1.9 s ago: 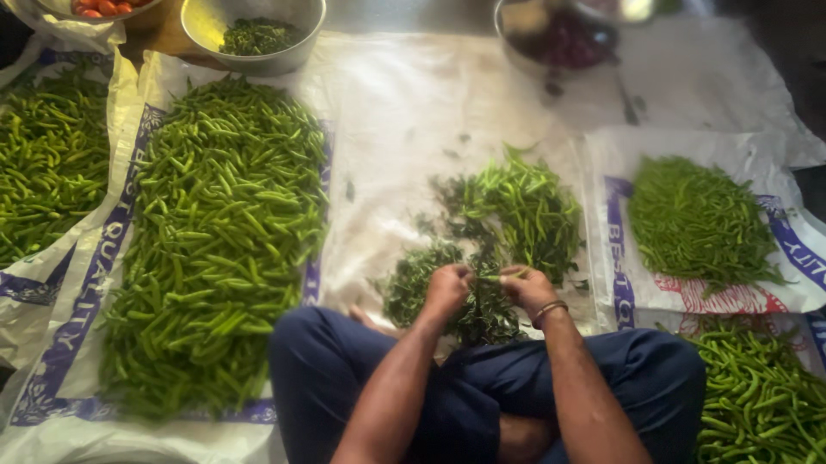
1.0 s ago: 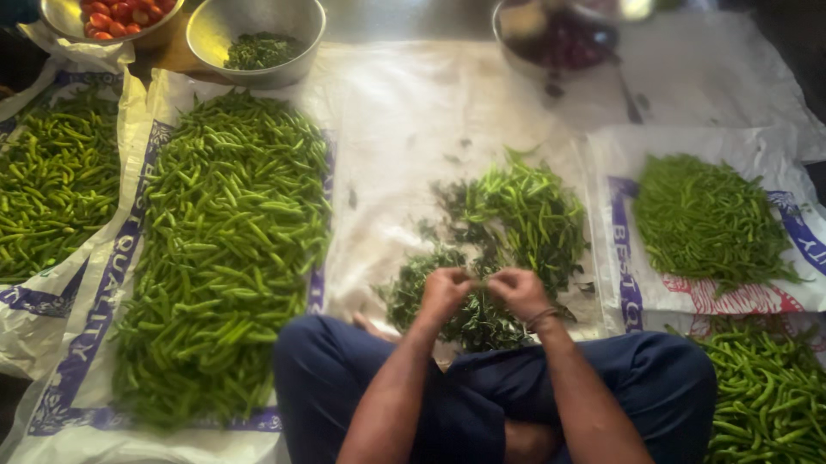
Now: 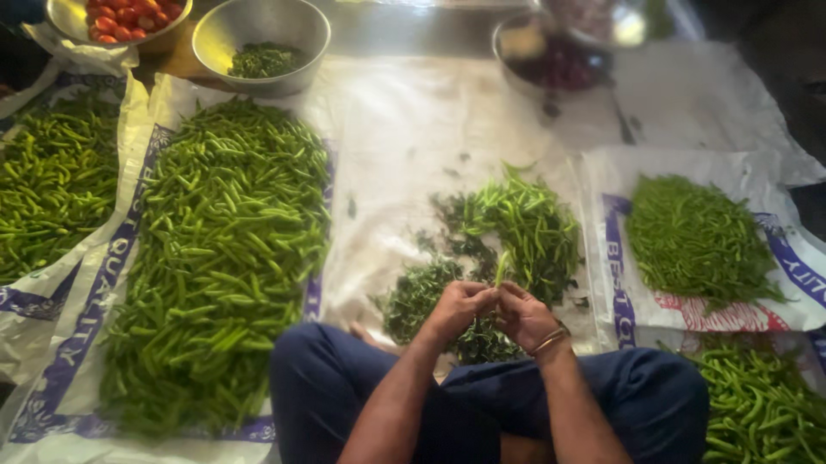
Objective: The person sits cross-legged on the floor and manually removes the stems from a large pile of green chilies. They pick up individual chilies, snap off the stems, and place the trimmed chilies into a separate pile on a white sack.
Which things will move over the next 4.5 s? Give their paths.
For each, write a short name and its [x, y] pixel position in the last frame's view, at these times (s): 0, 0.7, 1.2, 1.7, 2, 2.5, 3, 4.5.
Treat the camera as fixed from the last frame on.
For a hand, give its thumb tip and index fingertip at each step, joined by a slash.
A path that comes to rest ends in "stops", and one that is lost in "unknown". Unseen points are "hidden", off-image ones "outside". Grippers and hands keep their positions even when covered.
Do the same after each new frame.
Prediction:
green chili: hidden hidden [508, 273] [497, 296] [495, 292] hidden hidden hidden
left hand: [493, 291]/[496, 297] [444, 299]/[428, 303] [475, 296]/[472, 294] [487, 288]/[488, 284] [486, 286]/[489, 282] [437, 298]/[430, 286] [474, 301]/[473, 297] [495, 308]/[496, 304]
right hand: [506, 289]/[502, 283] [528, 277]/[529, 276] [515, 270]/[515, 267] [502, 301]/[497, 297] [502, 303]/[494, 299] [546, 287]/[546, 285] [510, 285]/[510, 285] [539, 295]/[534, 291]

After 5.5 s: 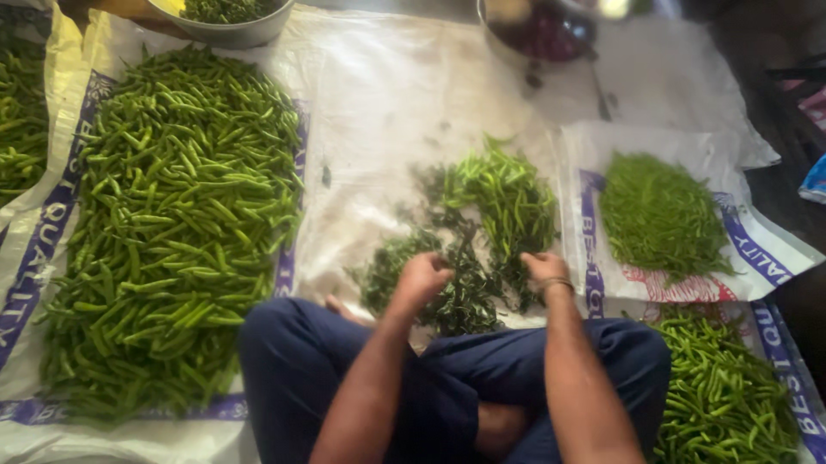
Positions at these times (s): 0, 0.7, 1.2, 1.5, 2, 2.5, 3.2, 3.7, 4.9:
green chili: hidden hidden [532, 235] [471, 261] [472, 271] hidden hidden hidden hidden
left hand: [449, 273]/[446, 264] [420, 229]/[418, 224] [421, 235]/[419, 232] [433, 249]/[429, 245] [441, 270]/[439, 270] [441, 249]/[441, 240] [455, 256]/[453, 250] [458, 258]/[459, 256] [448, 257]/[446, 252]
right hand: [521, 252]/[536, 254] [512, 235]/[510, 229] [530, 237]/[527, 232] [482, 262]/[478, 258] [478, 267]/[475, 261] [505, 260]/[506, 254] [492, 266]/[489, 257] [495, 266]/[492, 259] [482, 268]/[482, 265]

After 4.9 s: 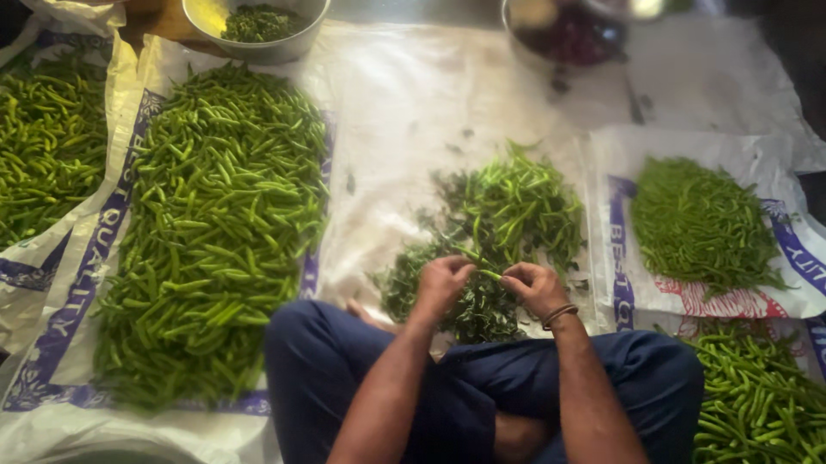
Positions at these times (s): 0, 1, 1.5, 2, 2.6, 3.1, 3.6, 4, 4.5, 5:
green chili: hidden hidden hidden [538, 263] [507, 270] [484, 274] hidden hidden hidden hidden
left hand: [470, 267]/[469, 263] [480, 276]/[480, 271] [396, 230]/[398, 230] [438, 240]/[440, 242] [469, 270]/[467, 266] [478, 278]/[479, 270] [385, 229]/[383, 229] [434, 244]/[431, 242] [446, 245]/[445, 244] [469, 267]/[471, 261]
right hand: [505, 279]/[505, 277] [497, 279]/[493, 274] [510, 246]/[512, 243] [531, 263]/[531, 254] [499, 270]/[499, 273] [497, 277]/[492, 272] [594, 245]/[579, 246] [513, 219]/[531, 225] [524, 281]/[521, 274] [508, 280]/[507, 272]

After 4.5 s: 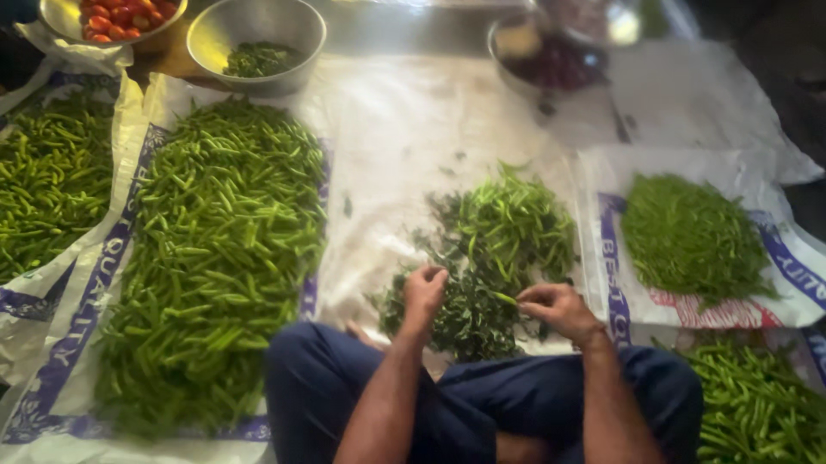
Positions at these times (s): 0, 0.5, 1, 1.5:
green chili: [507, 299] [495, 298] [489, 309] hidden
left hand: [445, 272]/[443, 271] [467, 293]/[469, 287] [484, 312]/[486, 300] [425, 272]/[428, 270]
right hand: [521, 305]/[519, 298] [506, 304]/[505, 296] [497, 310]/[498, 299] [537, 277]/[537, 272]

